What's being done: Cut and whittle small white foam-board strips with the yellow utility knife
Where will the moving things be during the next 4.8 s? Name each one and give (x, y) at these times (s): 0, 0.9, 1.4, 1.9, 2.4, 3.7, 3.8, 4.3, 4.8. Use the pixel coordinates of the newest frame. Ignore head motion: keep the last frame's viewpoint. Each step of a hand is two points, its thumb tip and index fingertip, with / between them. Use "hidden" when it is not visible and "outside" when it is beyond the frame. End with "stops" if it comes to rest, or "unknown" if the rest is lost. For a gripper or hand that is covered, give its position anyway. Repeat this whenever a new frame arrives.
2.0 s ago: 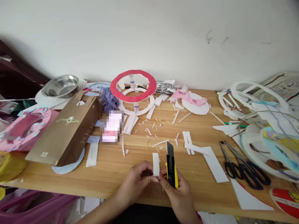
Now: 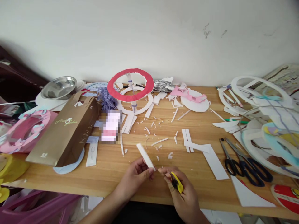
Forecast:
yellow utility knife: (176, 182) (175, 158) (164, 166) (162, 167) (156, 172) (151, 163) (151, 163) (151, 162) (150, 164)
white foam-board strip: (146, 157) (137, 149) (138, 149) (134, 146) (146, 148) (146, 148) (146, 148) (141, 147) (144, 147)
left hand: (156, 169)/(155, 169) (141, 158)/(143, 157) (144, 157)/(146, 157) (135, 152)/(140, 150) (139, 157)/(143, 167) (141, 155)/(147, 149) (141, 154)/(147, 149) (142, 152)/(143, 147) (140, 154)/(145, 146)
right hand: (169, 179)/(166, 175) (169, 162)/(169, 157) (159, 177)/(159, 166) (164, 176)/(161, 160) (164, 181)/(163, 169) (159, 170)/(151, 162) (159, 170)/(151, 162) (157, 170)/(150, 161) (158, 173)/(151, 162)

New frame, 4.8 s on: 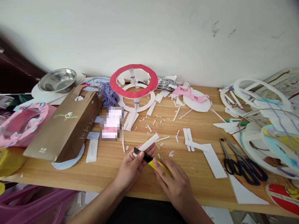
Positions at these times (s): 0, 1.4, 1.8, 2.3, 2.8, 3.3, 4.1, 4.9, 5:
yellow utility knife: (152, 162) (153, 163) (155, 161) (175, 160) (177, 165) (161, 146) (167, 127) (181, 122) (180, 121)
white foam-board strip: (147, 144) (146, 145) (145, 146) (156, 162) (159, 167) (148, 156) (154, 144) (155, 131) (156, 130)
left hand: (144, 151)/(148, 144) (144, 151)/(148, 144) (146, 151)/(147, 149) (153, 164)/(160, 164) (148, 168)/(153, 166) (133, 156)/(140, 159) (148, 145)/(153, 134) (148, 142)/(151, 133) (145, 141)/(152, 131)
right hand: (159, 171)/(153, 160) (160, 173)/(155, 162) (161, 172)/(158, 159) (170, 163)/(170, 155) (168, 168)/(169, 172) (156, 151)/(157, 153) (162, 131)/(162, 133) (173, 123)/(172, 124) (172, 123)/(172, 124)

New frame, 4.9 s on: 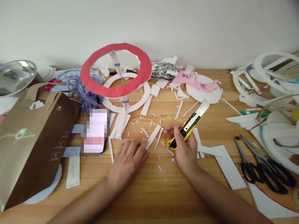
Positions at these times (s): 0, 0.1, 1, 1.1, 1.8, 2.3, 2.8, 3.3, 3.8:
yellow utility knife: (188, 126) (187, 126) (190, 126) (190, 125) (195, 127) (212, 131) (205, 128) (204, 128) (220, 131)
white foam-board strip: (153, 136) (154, 134) (143, 126) (126, 122) (122, 125) stops
thin white foam sliver: (159, 138) (159, 138) (159, 138) (159, 138) (159, 138) (159, 138) (159, 138) (159, 138) (165, 145)
left hand: (144, 154)/(147, 141) (141, 152)/(148, 139) (131, 140)/(136, 129) (119, 134)/(122, 124) (153, 138)/(145, 121) (158, 143)/(155, 126) (156, 139)/(154, 127) (163, 130)/(163, 114) (171, 146)/(179, 132)
right hand: (177, 128)/(175, 128) (175, 129)/(175, 129) (179, 129)/(178, 129) (179, 129)/(178, 129) (184, 129)/(183, 130) (199, 131)/(197, 132) (194, 129)/(191, 131) (193, 129)/(190, 130) (203, 132)/(200, 134)

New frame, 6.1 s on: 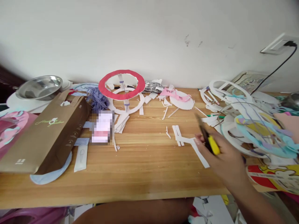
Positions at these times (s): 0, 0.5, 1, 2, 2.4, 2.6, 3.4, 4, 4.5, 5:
yellow utility knife: (209, 138) (197, 138) (164, 119) (168, 118) (157, 120) (158, 120) (157, 128) (156, 129) (153, 126) (151, 127)
short white foam-board strip: (186, 140) (184, 134) (145, 129) (135, 130) (138, 129) (143, 130) (144, 127) stops
right hand: (197, 141)/(199, 140) (190, 140)/(191, 138) (159, 123)/(159, 126) (161, 124)/(167, 117) (157, 127)/(157, 118) (159, 126)/(158, 120) (159, 130)/(161, 125) (158, 132)/(159, 127) (159, 132)/(155, 124) (163, 135)/(153, 125)

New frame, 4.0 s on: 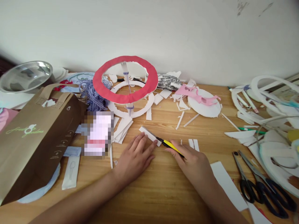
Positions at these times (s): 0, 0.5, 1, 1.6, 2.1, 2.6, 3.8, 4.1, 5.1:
yellow utility knife: (167, 144) (163, 139) (161, 140) (160, 140) (162, 140) (157, 139) (164, 144) (166, 146) (170, 148)
left hand: (153, 155)/(156, 141) (149, 150)/(153, 140) (151, 151)/(153, 140) stops
right hand: (170, 150)/(170, 141) (171, 150)/(166, 136) (176, 153)/(164, 138) (179, 152)/(164, 137) (175, 153)/(165, 137) (177, 151)/(161, 135) (177, 155)/(166, 140) (183, 158)/(169, 143) (182, 161)/(173, 145)

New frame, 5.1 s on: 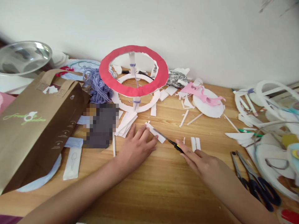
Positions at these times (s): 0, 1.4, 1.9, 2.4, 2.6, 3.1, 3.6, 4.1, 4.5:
yellow utility knife: (173, 144) (179, 151) (183, 157) (184, 159) (184, 160) (182, 154) (170, 144) (178, 155) (185, 168)
right hand: (185, 157)/(177, 141) (190, 163)/(182, 146) (197, 172)/(187, 155) unknown

